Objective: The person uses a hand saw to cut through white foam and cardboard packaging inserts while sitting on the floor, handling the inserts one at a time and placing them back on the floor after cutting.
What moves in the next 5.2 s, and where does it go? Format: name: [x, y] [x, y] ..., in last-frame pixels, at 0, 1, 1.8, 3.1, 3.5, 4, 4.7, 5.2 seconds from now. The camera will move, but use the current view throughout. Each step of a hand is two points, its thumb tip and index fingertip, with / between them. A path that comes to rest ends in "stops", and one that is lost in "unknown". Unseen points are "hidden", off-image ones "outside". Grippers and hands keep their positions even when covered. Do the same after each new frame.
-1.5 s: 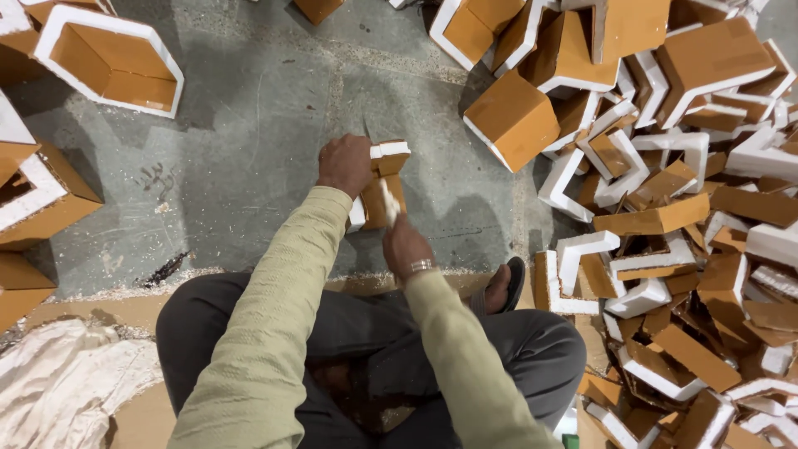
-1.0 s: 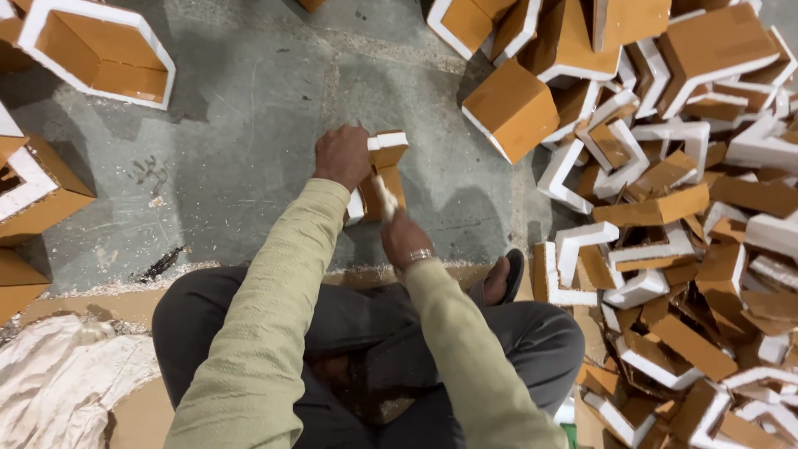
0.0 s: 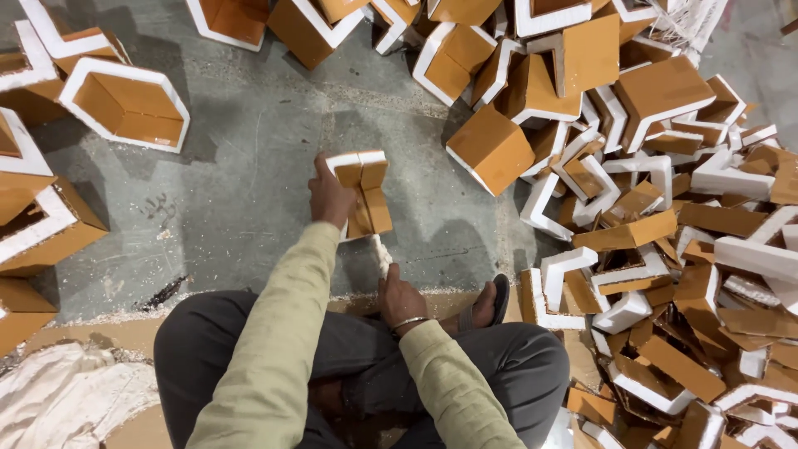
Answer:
saw blade with white wrapped handle: [378, 243] [389, 236] [371, 213] [370, 211] [369, 213] [389, 269] [383, 237] [381, 240]
foam and tan cardboard corner insert: [360, 192] [362, 196] [348, 192] [353, 180] [353, 178] [357, 210] [363, 202] [358, 192]
left hand: [349, 193]/[324, 150] [354, 148]/[342, 141] [351, 208]/[349, 204] [363, 207]/[355, 196] [357, 204]/[357, 193] [357, 219]/[351, 195] [403, 194]/[375, 172] [395, 174]/[365, 166]
right hand: [381, 281]/[393, 274] [398, 288]/[411, 277] [381, 260]/[393, 254] [377, 254]/[387, 250] [376, 255]/[386, 251] [399, 319]/[413, 307] [390, 282]/[401, 277] [392, 293]/[404, 288]

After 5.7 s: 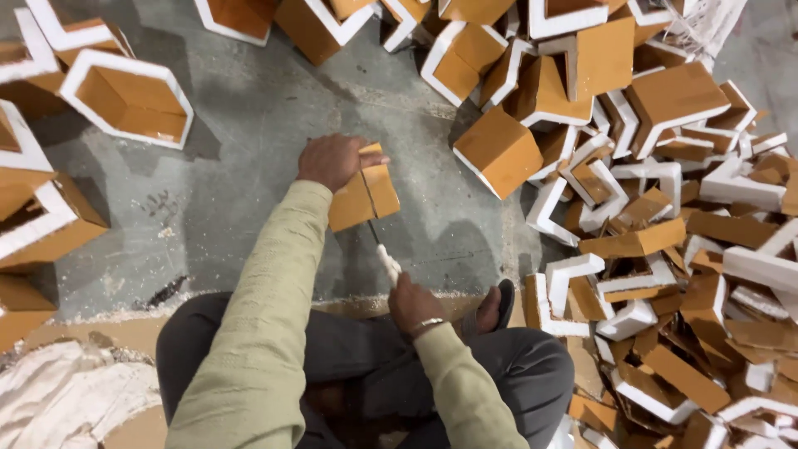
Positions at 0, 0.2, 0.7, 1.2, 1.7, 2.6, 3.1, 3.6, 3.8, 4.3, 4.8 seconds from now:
saw blade with white wrapped handle: [382, 249] [381, 270] [354, 247] [387, 261] [383, 254] [445, 226] [452, 224] [451, 223] [456, 224] [456, 219] [417, 221]
foam and tan cardboard corner insert: [359, 188] [355, 189] [658, 235] [330, 174] [108, 158] [107, 170] stops
foam and orange-brown cardboard corner insert: [497, 151] [497, 151] [497, 151] [497, 151] [497, 151] [414, 182] [366, 196] [353, 163] [352, 172] [380, 199] [375, 204]
left hand: [388, 162]/[363, 152] [378, 162]/[354, 156] [685, 217]/[665, 142] [334, 142]/[315, 135] [88, 167]/[53, 153] [319, 201]/[309, 190] [333, 177]/[298, 179] [370, 187]/[355, 139] [376, 205]/[391, 186] [390, 247]/[397, 240] [369, 208]/[338, 166]
right hand: [394, 288]/[404, 281] [395, 311]/[406, 300] [409, 300]/[416, 295] [404, 298]/[412, 287] [400, 292]/[410, 282] [445, 274]/[458, 261] [443, 270]/[441, 269] [442, 268]/[439, 273] [445, 269]/[442, 275] [444, 264]/[442, 272] [415, 267]/[428, 262]

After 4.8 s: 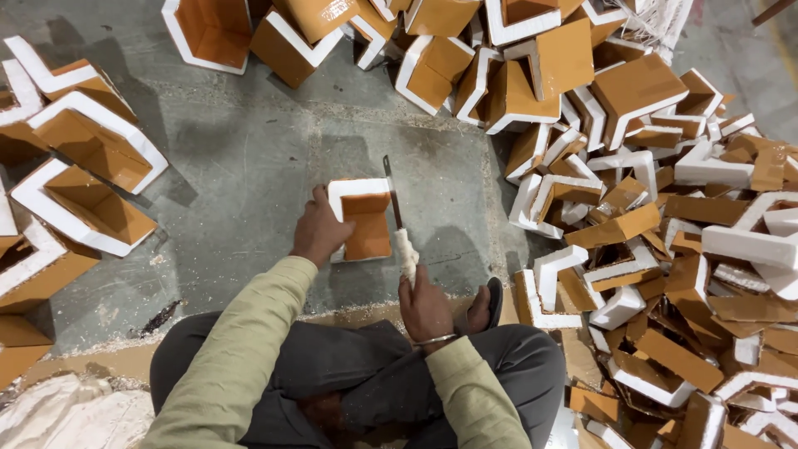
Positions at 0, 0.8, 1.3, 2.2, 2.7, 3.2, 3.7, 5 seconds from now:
saw blade with white wrapped handle: [401, 233] [387, 236] [386, 237] [383, 238] [371, 202] [380, 226] [380, 237] [370, 210]
left hand: [354, 224]/[322, 185] [363, 220]/[324, 187] [351, 200]/[349, 184] [345, 196]/[348, 183] [345, 195]/[349, 190] [348, 197]/[351, 189] stops
right hand: [402, 279]/[415, 273] [391, 283]/[404, 276] [389, 283]/[402, 276] [388, 284]/[401, 278] [375, 245]/[389, 238] [383, 266]/[396, 260] [386, 281]/[400, 273] [377, 247]/[389, 246]

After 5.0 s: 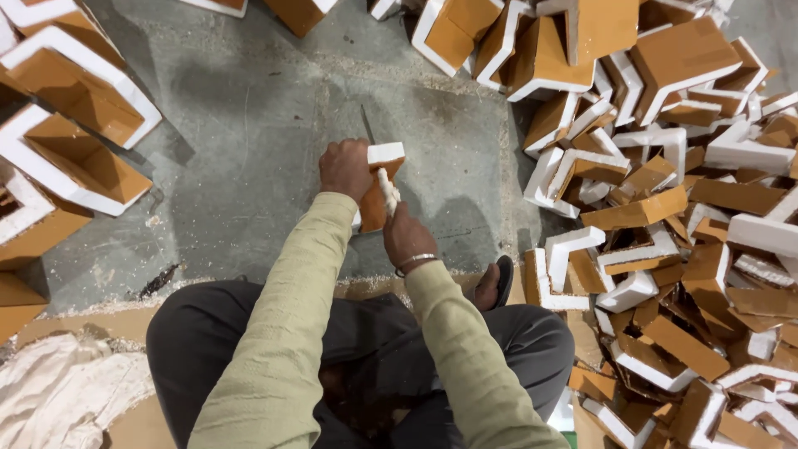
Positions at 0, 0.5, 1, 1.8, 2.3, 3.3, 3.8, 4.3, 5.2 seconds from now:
saw blade with white wrapped handle: [384, 180] [384, 185] [383, 185] [392, 220] [396, 225] [394, 237] [397, 230] [399, 233] [404, 210]
left hand: [365, 166]/[363, 155] [362, 168]/[364, 157] [364, 165]/[366, 154] [363, 168]/[366, 156] [364, 167]/[366, 155] [364, 165]/[364, 153] [359, 167]/[358, 147] [360, 168]/[356, 148] [363, 121]/[358, 119]
right hand: [390, 220]/[401, 219] [392, 222]/[400, 221] [390, 219]/[398, 217] [399, 256]/[410, 251] [401, 258]/[410, 256] [400, 271]/[411, 266] [405, 273]/[418, 264] [406, 280]/[418, 275] [411, 259]/[426, 250]

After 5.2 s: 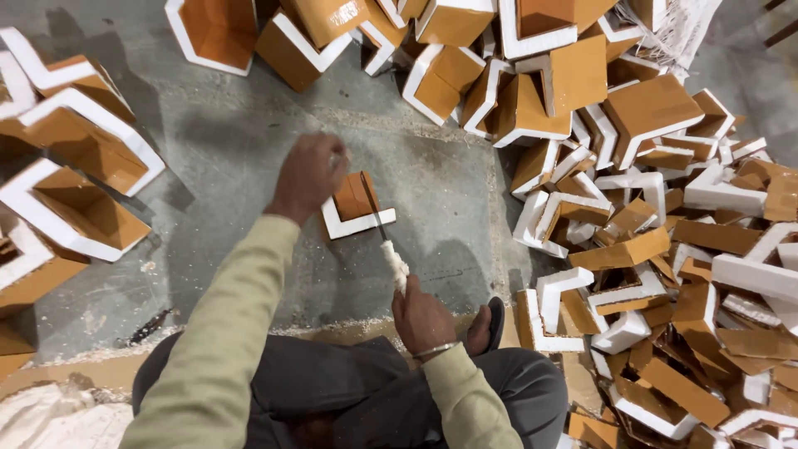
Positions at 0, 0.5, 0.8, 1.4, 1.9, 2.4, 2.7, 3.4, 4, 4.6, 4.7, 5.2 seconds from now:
saw blade with white wrapped handle: [388, 244] [383, 241] [380, 241] [371, 225] [369, 223] [366, 223] [379, 268] [366, 233] [385, 277] [372, 244] [372, 255] [393, 297]
foam and orange-brown cardboard corner insert: [357, 207] [353, 203] [350, 200] [348, 196] [345, 194] [345, 198] [346, 196] [343, 199] [354, 226] [351, 215] [348, 214] [350, 226]
left hand: [347, 160]/[342, 158] [353, 227]/[353, 209] [355, 224]/[352, 212] [352, 216]/[350, 210] [359, 216]/[349, 212] [356, 215]/[349, 212] [352, 215]/[353, 210] [352, 216]/[352, 211] [357, 244]/[355, 222] [351, 232]/[344, 209] [349, 230]/[342, 206] [393, 224]/[357, 184]
right hand: [395, 293]/[411, 284] [388, 289]/[403, 283] [387, 293]/[402, 285] [380, 276]/[390, 277] [376, 269]/[388, 266] [375, 265]/[385, 267] [384, 311]/[398, 302] [371, 265]/[381, 265] [391, 322]/[403, 316] [383, 286]/[392, 284] [383, 296]/[393, 292] [407, 351]/[420, 341]

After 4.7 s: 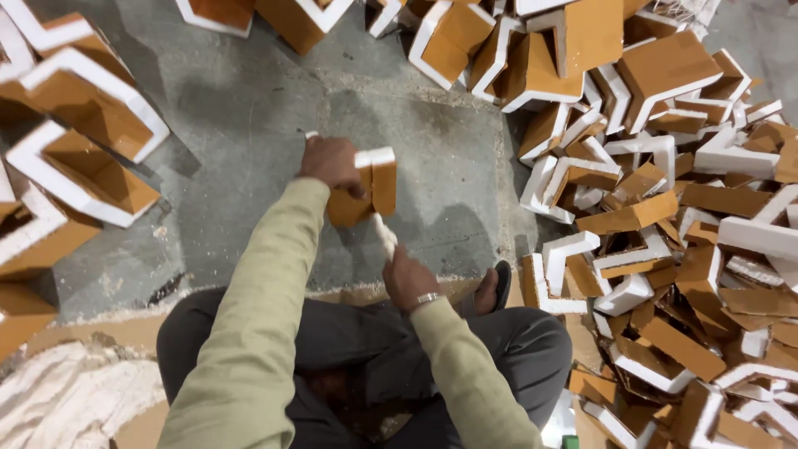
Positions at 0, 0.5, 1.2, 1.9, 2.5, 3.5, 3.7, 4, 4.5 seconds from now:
saw blade with white wrapped handle: [380, 224] [402, 264] [395, 266] [384, 230] [382, 230] [399, 230] [399, 231] [380, 249] hidden
foam and orange-brown cardboard corner insert: [357, 182] [358, 194] [353, 180] [355, 170] [354, 171] [351, 183] [352, 183] [306, 159] [674, 229]
left hand: [358, 199]/[350, 175] [401, 191]/[365, 152] [395, 163]/[353, 158] [391, 151]/[350, 149] [392, 151]/[351, 146] [386, 148]/[347, 151] [381, 144]/[345, 147] [346, 132]/[303, 123] [749, 215]/[730, 142]
right hand: [392, 264]/[402, 261] [417, 315]/[429, 306] [406, 313]/[419, 307] [400, 278]/[410, 275] [399, 278]/[409, 269] [429, 266]/[435, 255] [422, 272]/[429, 258] [398, 277]/[400, 275] [401, 259]/[405, 260]

